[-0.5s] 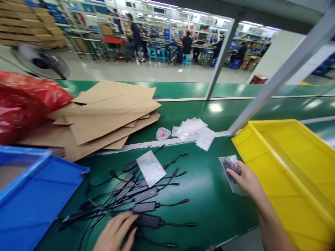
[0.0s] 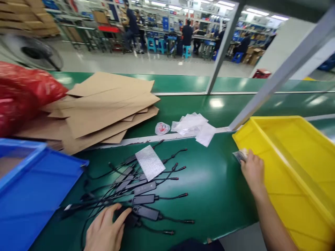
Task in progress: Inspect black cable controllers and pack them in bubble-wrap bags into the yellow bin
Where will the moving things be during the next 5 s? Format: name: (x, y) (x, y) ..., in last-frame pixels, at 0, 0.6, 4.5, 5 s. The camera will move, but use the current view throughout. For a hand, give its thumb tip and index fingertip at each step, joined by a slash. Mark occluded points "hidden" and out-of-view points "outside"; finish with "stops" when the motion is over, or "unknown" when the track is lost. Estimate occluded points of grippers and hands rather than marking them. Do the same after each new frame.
bubble-wrapped black controller: (243, 158) (246, 165) stops
black cable controller: (128, 218) (68, 222) hidden hidden
left hand: (120, 221)/(130, 210) (78, 224)/(72, 210) unknown
right hand: (244, 160)/(250, 152) (199, 180)/(196, 175) unknown

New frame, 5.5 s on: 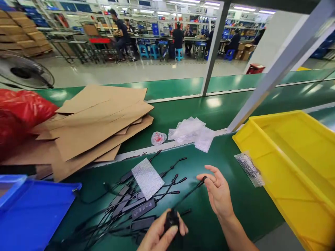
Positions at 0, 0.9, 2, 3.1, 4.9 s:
black cable controller: (172, 220) (153, 210) (167, 221) (161, 230) (162, 212)
left hand: (178, 226)/(185, 232) (160, 211)/(164, 200) (173, 221)/(179, 221) (169, 228)/(174, 230) (142, 210)/(149, 201)
right hand: (206, 178)/(206, 168) (171, 212)/(167, 210) (179, 212)/(177, 203) (185, 195)/(180, 191) (171, 216)/(173, 227)

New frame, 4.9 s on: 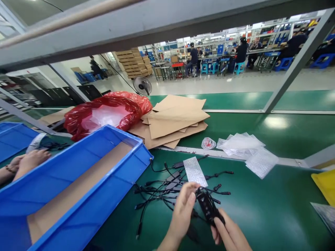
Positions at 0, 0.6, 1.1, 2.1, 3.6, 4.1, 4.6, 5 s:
black cable controller: (207, 206) (217, 203) (214, 204) (213, 203) (228, 234) outside outside (327, 222)
bubble-wrap bag: (195, 172) (193, 168) (192, 168) (198, 175) (228, 234) outside outside (328, 224)
black cable controller: hidden (190, 224) (190, 224) (190, 224) (190, 224) (187, 222) (189, 212) (187, 202)
left hand: (196, 193)/(199, 190) (195, 187)/(197, 189) (195, 184)/(195, 189) (199, 194)/(200, 198) (228, 239)/(230, 239) (189, 228)/(197, 223) (190, 224)/(196, 214) (190, 208)/(195, 200)
right hand: (216, 215)/(212, 228) (221, 215)/(221, 228) (218, 215)/(218, 226) (218, 214)/(217, 221) (233, 227)/(227, 201) (307, 220)/(313, 212) (330, 226)/outside (320, 220)/outside

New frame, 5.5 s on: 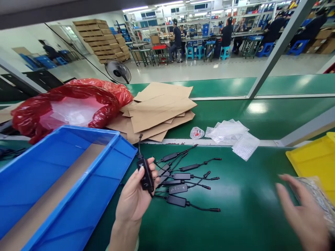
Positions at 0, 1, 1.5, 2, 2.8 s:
black cable controller: (145, 174) (199, 209) (206, 223) (165, 192) (188, 207)
left hand: (145, 167)/(150, 159) (203, 214)/(212, 208) (207, 223)/(213, 226) (168, 188)/(170, 180) (193, 208)/(196, 195)

